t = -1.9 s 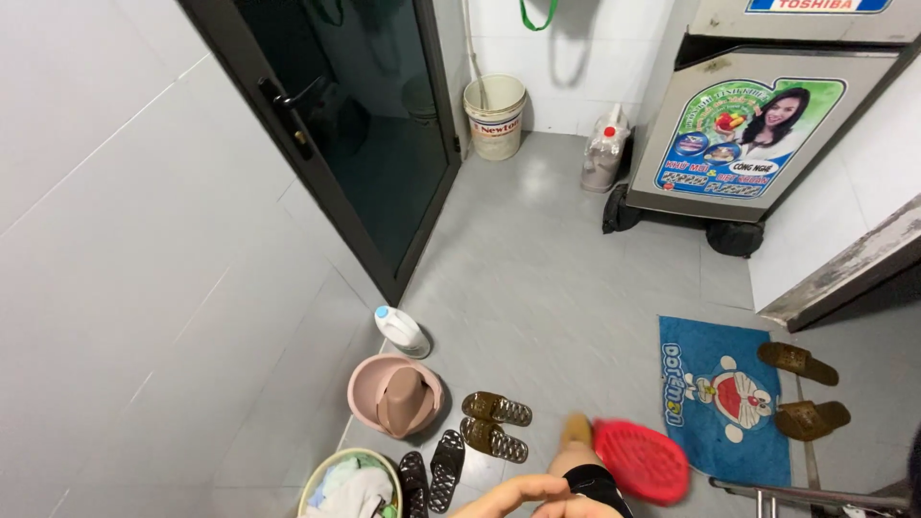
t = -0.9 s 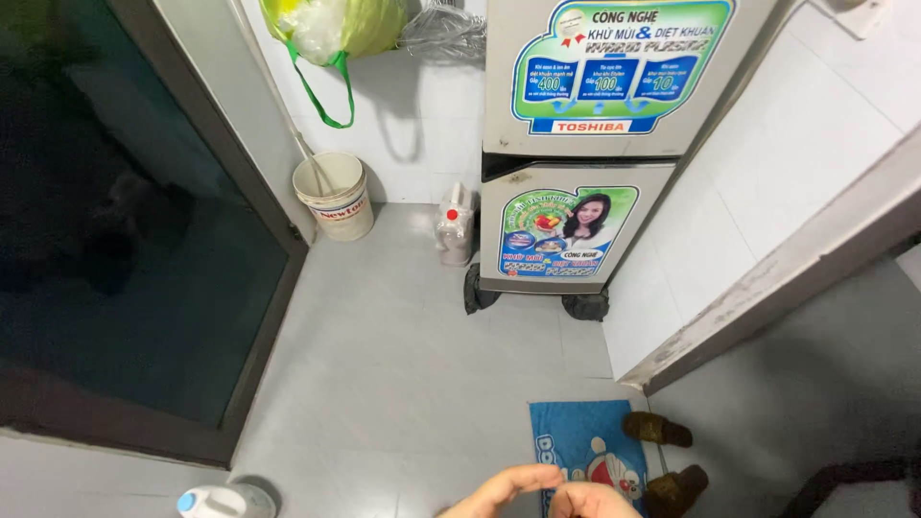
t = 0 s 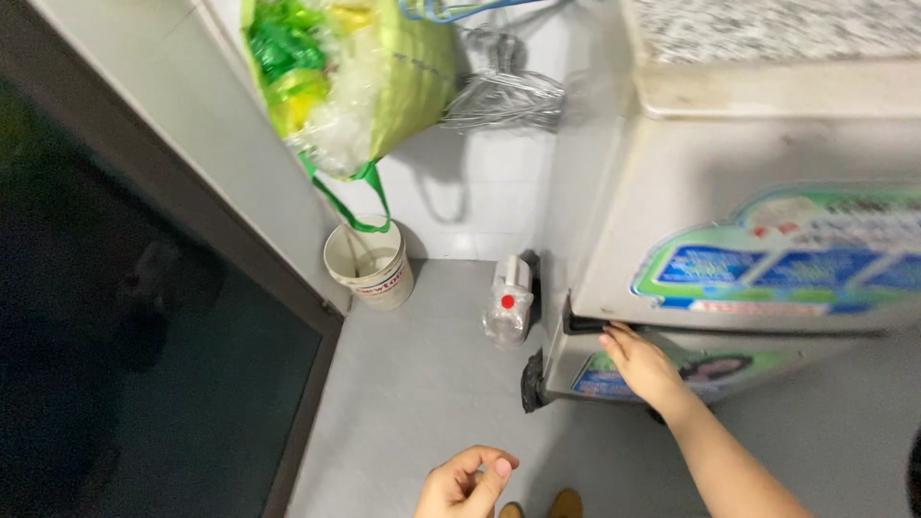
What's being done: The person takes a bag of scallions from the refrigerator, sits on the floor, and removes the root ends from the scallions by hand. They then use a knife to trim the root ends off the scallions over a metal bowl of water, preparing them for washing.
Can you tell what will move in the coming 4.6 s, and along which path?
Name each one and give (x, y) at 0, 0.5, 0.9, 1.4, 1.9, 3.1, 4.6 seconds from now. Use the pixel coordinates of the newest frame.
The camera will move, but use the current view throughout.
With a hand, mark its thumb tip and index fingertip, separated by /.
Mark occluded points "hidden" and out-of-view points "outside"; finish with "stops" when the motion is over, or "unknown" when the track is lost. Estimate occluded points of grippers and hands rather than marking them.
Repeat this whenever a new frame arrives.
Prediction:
lower refrigerator door: (691, 368) (693, 367) (709, 395) (772, 458) (802, 479) (704, 487) (704, 487)
pink plastic bag of scallions: hidden hidden hidden hidden hidden (678, 467) (611, 463)
left hand: (505, 465)/(510, 471) (536, 445)/(540, 450) (548, 420)/(546, 426) (553, 444)/(552, 450) outside (606, 466)/(615, 463) (602, 453)/(616, 455)
right hand: (598, 346)/(604, 338) (607, 323)/(611, 346) (642, 395)/(647, 435) outside outside (681, 499)/(693, 503) (612, 461)/(615, 464)

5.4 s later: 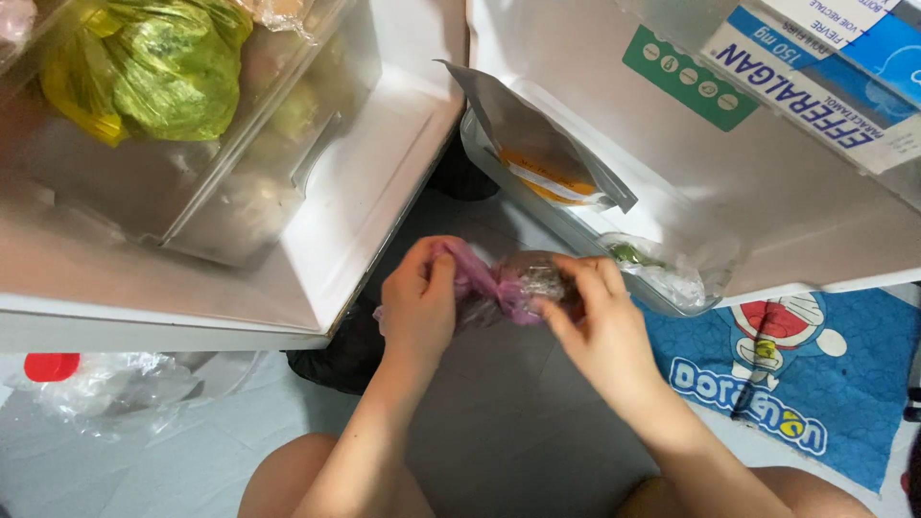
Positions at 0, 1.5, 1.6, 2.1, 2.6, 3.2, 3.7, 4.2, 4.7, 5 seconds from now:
pink plastic bag of scallions: (489, 291) (463, 315) (460, 303) (487, 303) (497, 335) (487, 304) (508, 315) (539, 315) (535, 303) (543, 318)
left hand: (443, 249)/(457, 247) (398, 239)/(407, 216) (375, 235)/(389, 214) (391, 236)/(432, 229) (385, 228)/(480, 215) (405, 252)/(402, 234) (464, 288)/(472, 270) (496, 277)/(504, 274) (467, 278)/(476, 266) (483, 305)/(490, 279)
right hand: (533, 315)/(565, 250) (523, 341)/(508, 329) (532, 351)/(527, 290) (542, 361)/(568, 260) (516, 311)/(521, 270) (572, 260)/(545, 256) (587, 247)/(552, 253) (594, 247)/(575, 231) (572, 332)/(554, 296) (545, 337)/(537, 303)

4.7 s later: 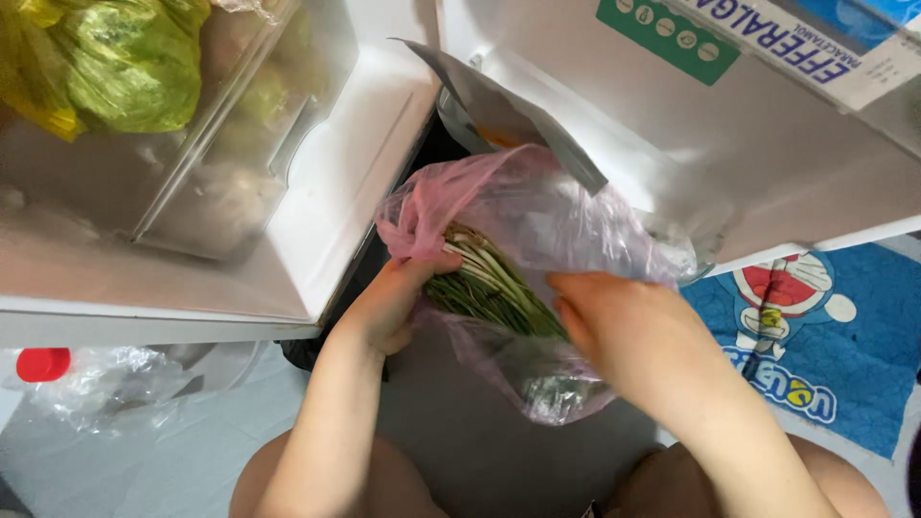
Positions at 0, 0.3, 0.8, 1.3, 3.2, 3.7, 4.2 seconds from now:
pink plastic bag of scallions: (521, 281) (528, 295) (545, 312) (535, 321) (451, 212) (428, 204) (462, 222)
small bunch of scallions: hidden hidden hidden (540, 307) (740, 210) (779, 290) (826, 384)
left hand: (450, 259)/(459, 246) (465, 285)/(474, 259) (489, 317)/(502, 273) (479, 314)/(493, 274) (397, 214)/(387, 193) (362, 211)/(362, 193) (403, 217)/(408, 204)
right hand: (554, 308)/(535, 272) (523, 314)/(514, 280) (510, 321)/(509, 285) (540, 296)/(533, 272) (869, 222)/(828, 185) unknown

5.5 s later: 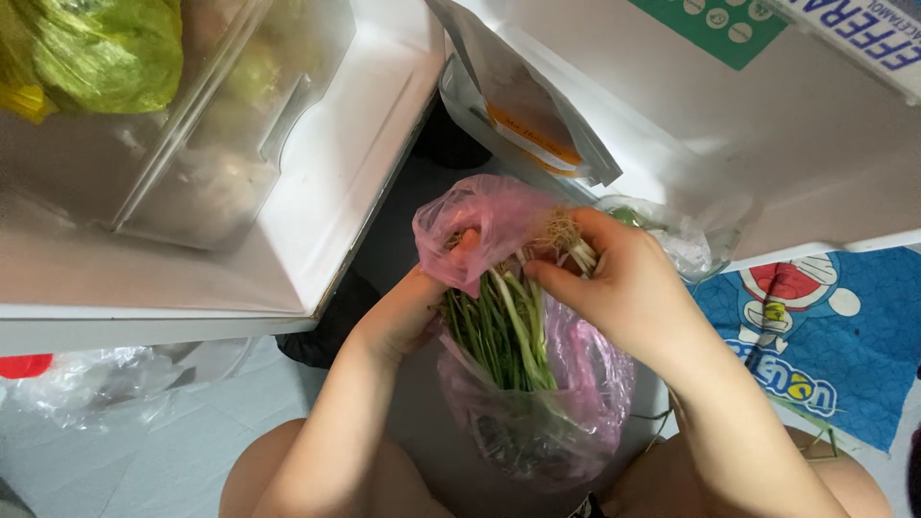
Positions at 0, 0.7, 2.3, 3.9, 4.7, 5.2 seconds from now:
pink plastic bag of scallions: (521, 334) (485, 330) (506, 330) (432, 226) (530, 292) (552, 315)
small bunch of scallions: (648, 331) (593, 325) (611, 337) hidden (804, 333) hidden
left hand: (465, 255)/(491, 250) (421, 221)/(457, 220) (487, 272)/(486, 238) (371, 200)/(368, 190) (394, 329)/(409, 270) (472, 281)/(530, 295)
right hand: (536, 271)/(544, 239) (527, 264)/(507, 240) (519, 280)/(509, 260) (826, 402)/(818, 294) (718, 256)/(702, 216) unknown

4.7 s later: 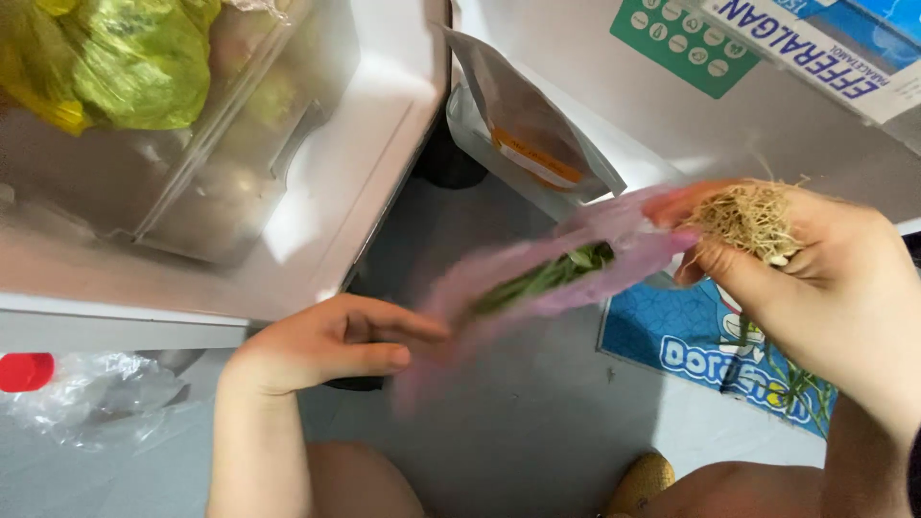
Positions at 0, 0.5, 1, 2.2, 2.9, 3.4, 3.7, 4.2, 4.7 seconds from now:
pink plastic bag of scallions: (535, 285) (553, 310) (566, 330) (491, 330) (497, 340) (490, 352) (502, 314) (495, 321) (483, 267)
small bunch of scallions: (777, 309) hidden hidden (524, 329) (581, 335) (590, 305) (587, 343) (579, 340) (616, 318)
left hand: (407, 323)/(418, 270) (476, 281)/(528, 298) (516, 353)/(518, 295) (509, 321)/(514, 295) (521, 320)/(521, 281) (515, 330)/(522, 301) (503, 299)/(504, 278) (502, 291)/(498, 259) (437, 249)/(426, 251)

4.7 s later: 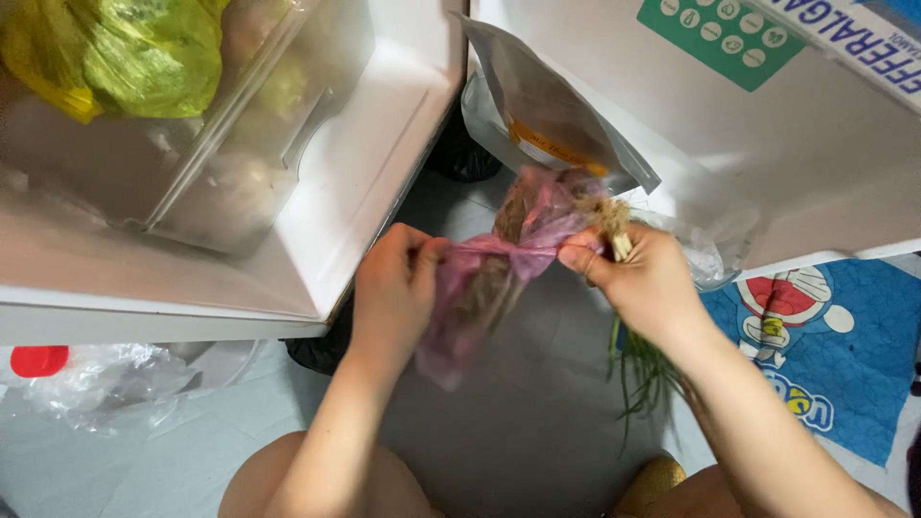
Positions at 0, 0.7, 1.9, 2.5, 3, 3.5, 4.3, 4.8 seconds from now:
pink plastic bag of scallions: (498, 268) (504, 310) (498, 318) (496, 320) (500, 311) (526, 267) (892, 250) (636, 143)
small bunch of scallions: (636, 324) (596, 344) (571, 348) (545, 306) (582, 346) (640, 340) outside (752, 385)
left hand: (452, 249)/(440, 250) (513, 307)/(507, 282) (505, 291)/(500, 241) (482, 284)/(490, 260) (512, 293)/(505, 272) (500, 285)/(494, 272) (502, 274)/(492, 246) (520, 285)/(517, 256)
right hand: (559, 258)/(566, 258) (518, 296)/(518, 287) (521, 273)/(524, 263) (518, 303)/(505, 274) (526, 278)/(515, 274) (559, 274)/(558, 252) (728, 321)/(741, 257) (650, 364)/(648, 354)

